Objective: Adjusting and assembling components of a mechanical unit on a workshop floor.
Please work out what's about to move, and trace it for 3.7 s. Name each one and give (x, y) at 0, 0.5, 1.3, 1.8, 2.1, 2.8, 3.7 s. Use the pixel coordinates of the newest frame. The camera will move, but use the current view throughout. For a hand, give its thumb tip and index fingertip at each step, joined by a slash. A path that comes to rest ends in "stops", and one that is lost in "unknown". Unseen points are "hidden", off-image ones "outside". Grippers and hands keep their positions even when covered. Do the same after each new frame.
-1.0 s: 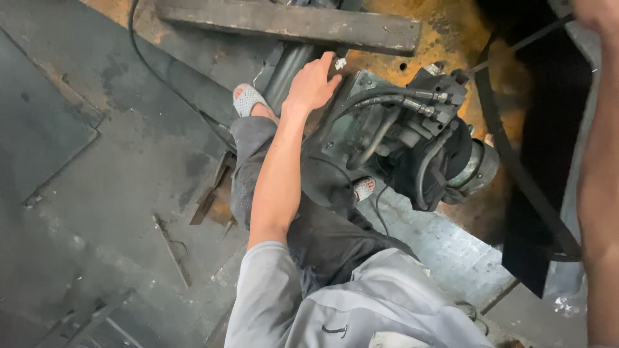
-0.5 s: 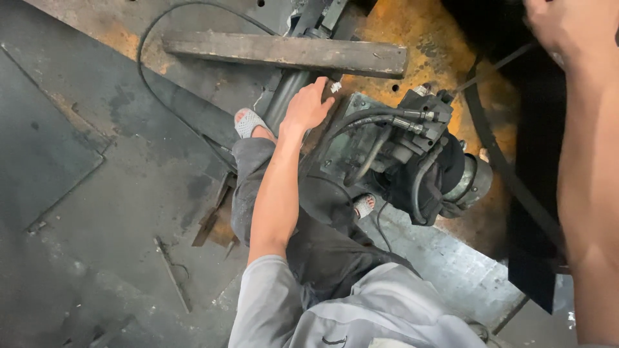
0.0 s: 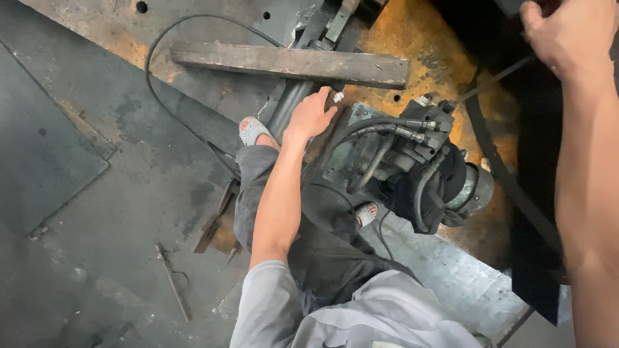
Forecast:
right hand: (536, 4)/(548, 8) (534, 8)/(543, 7) (529, 2)/(545, 11) (533, 1)/(547, 25) (526, 2)/(545, 20) (527, 0)/(539, 27) (531, 14)/(539, 24)

